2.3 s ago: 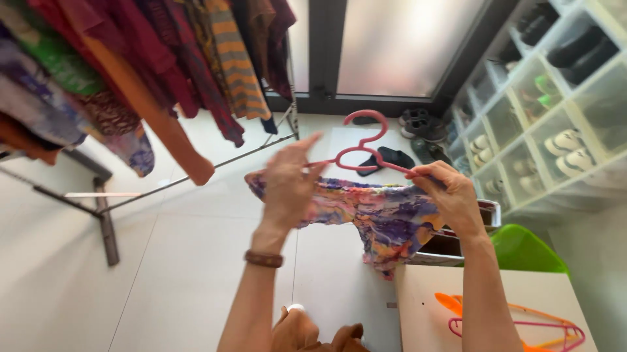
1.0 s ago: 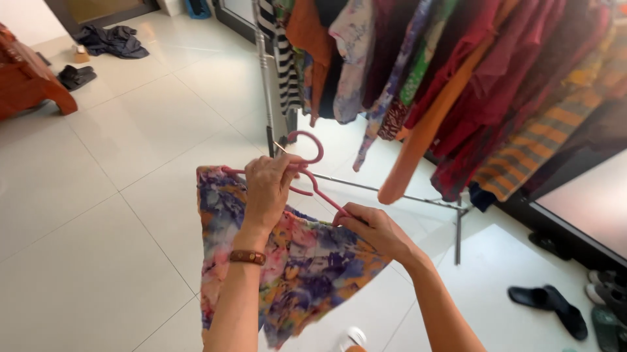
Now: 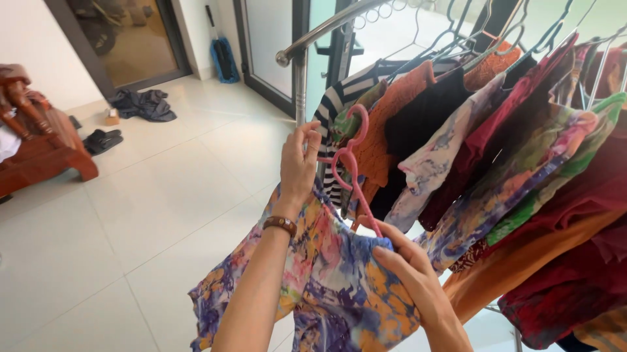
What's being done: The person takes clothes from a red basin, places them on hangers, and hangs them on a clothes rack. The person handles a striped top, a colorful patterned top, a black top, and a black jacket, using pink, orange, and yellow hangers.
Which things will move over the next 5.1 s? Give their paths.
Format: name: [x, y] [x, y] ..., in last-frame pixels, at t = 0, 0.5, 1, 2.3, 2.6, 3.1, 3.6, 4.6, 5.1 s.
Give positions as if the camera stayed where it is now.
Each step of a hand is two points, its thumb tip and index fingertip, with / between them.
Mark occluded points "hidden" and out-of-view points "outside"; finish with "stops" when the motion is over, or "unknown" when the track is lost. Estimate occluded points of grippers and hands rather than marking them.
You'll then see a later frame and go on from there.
colorful floral garment: [318, 279] [308, 186] [303, 163] [334, 86] [331, 91] [330, 89] [317, 81] [335, 145] [335, 145]
pink plastic hanger: [345, 168] [331, 120] [344, 107] [382, 16] [382, 19] [376, 24] [369, 21] hidden hidden
left hand: [319, 136]/[321, 125] [326, 78]/[347, 94] [334, 54]/[366, 64] [365, 26]/[385, 21] [368, 29]/[385, 23] [363, 33]/[380, 27] [356, 44]/[366, 32] [390, 252]/[401, 246] outside
right hand: [374, 249]/[360, 218] [352, 188]/[344, 168] [352, 169]/[352, 155] [364, 69]/[374, 58] [365, 73]/[376, 61] [360, 75]/[371, 63] [346, 64]/[360, 55] [400, 247]/[432, 247] outside

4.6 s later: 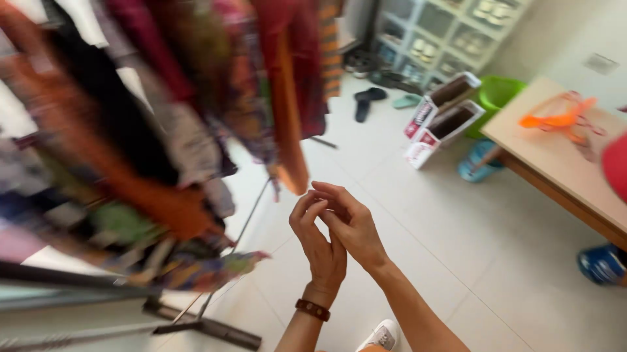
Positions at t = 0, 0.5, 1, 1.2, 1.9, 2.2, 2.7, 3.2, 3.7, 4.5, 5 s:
left hand: [331, 213]/[329, 201] [616, 168]/outside outside outside outside outside outside outside outside outside outside
right hand: [324, 202]/[324, 172] outside/[626, 158] outside outside outside outside outside outside outside outside outside

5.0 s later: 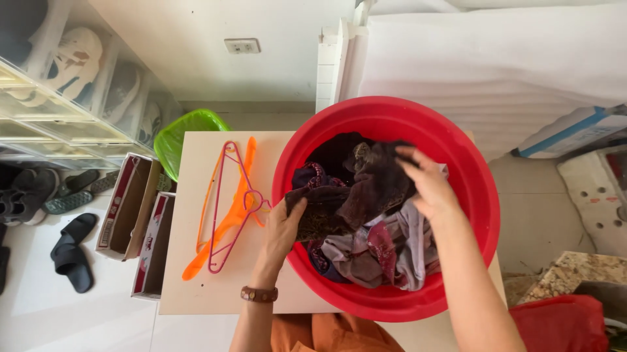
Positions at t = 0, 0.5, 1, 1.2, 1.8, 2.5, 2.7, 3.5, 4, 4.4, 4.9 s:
sheer black top: [358, 191] [357, 190] [364, 217] [376, 201] [402, 187] [351, 206] [382, 200] [425, 223] [296, 258] [288, 252] [294, 240]
left hand: [307, 201]/[309, 197] [323, 179]/[334, 186] [339, 203]/[339, 202] [281, 175]/[282, 168] [378, 195]/[356, 128] [332, 165]/[317, 166] [294, 197]/[284, 189] [353, 300]/[352, 286] [232, 288]/[239, 280] [223, 266]/[233, 263] [223, 238]/[223, 230]
right hand: [395, 159]/[397, 145] [382, 241]/[364, 190] [414, 183]/[408, 175] [452, 161]/[468, 145] [398, 166]/[413, 145] [398, 204]/[401, 190] [489, 180]/[494, 160] [550, 152]/[552, 137] [316, 161]/[318, 157] [282, 156]/[285, 151] [273, 180]/[275, 176]

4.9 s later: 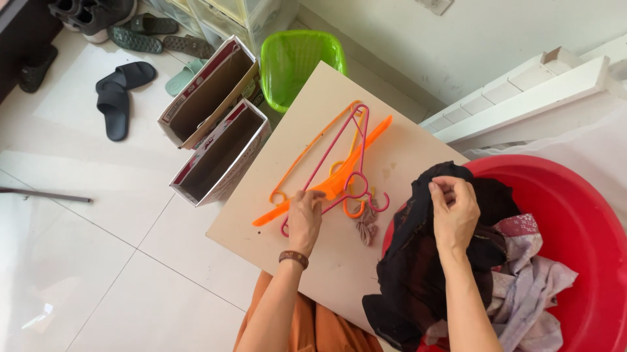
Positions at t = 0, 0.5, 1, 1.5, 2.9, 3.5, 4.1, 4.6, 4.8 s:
sheer black top: [426, 264] [428, 249] [435, 248] [435, 249] [462, 270] [487, 279] [551, 333] [527, 316] [510, 306]
pink plastic hanger: [343, 178] [351, 177] [361, 158] [372, 158] [395, 233] [477, 272] [557, 255] [592, 266] [593, 272]
left hand: [319, 204]/[324, 196] [343, 207]/[346, 197] [354, 179]/[358, 170] [356, 175]/[356, 169] [375, 246]/[371, 238] [453, 280]/[450, 271] [547, 265]/[537, 254] [434, 250]/[427, 239] [430, 223]/[414, 210]
right hand: [430, 186]/[435, 182] [441, 183]/[443, 182] [429, 181]/[450, 182] [444, 184]/[446, 188] [549, 203]/[541, 205] [575, 224]/[563, 222] [559, 268]/[569, 244] outside/[605, 269] [623, 280]/[600, 275]

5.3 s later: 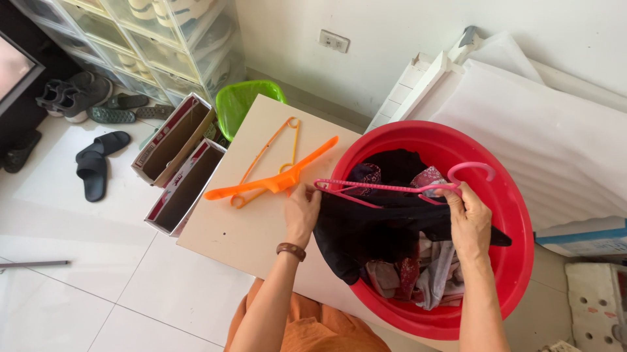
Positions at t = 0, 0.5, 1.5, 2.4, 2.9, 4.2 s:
sheer black top: [382, 230] [353, 216] [14, 301] outside outside hidden
pink plastic hanger: [433, 193] [393, 174] [113, 192] outside outside hidden
left hand: [318, 193]/[315, 194] [238, 176]/[238, 177] outside outside outside unknown
right hand: [443, 187]/[434, 192] [408, 164]/[405, 166] [106, 174]/[113, 188] outside [19, 235]/[8, 228] unknown

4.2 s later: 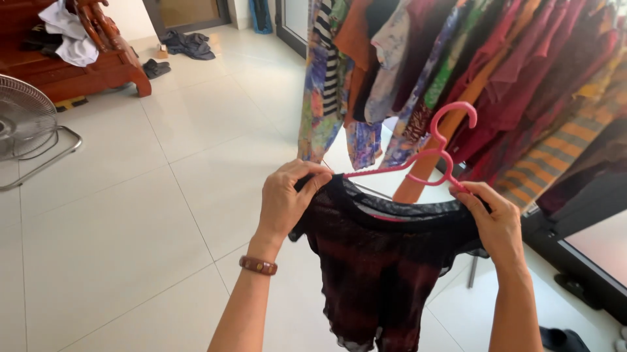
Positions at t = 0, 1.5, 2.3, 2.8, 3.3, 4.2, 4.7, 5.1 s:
sheer black top: [380, 259] [247, 111] [294, 95] [314, 56] [321, 32] [325, 39] [329, 39] [319, 38]
pink plastic hanger: [427, 168] [267, 44] [314, 16] outside outside outside outside outside
left hand: [334, 179]/[331, 175] [260, 46]/[260, 49] outside outside outside outside outside outside
right hand: [456, 192]/[453, 185] [263, 65]/[266, 57] [291, 20]/[300, 18] outside outside outside outside outside

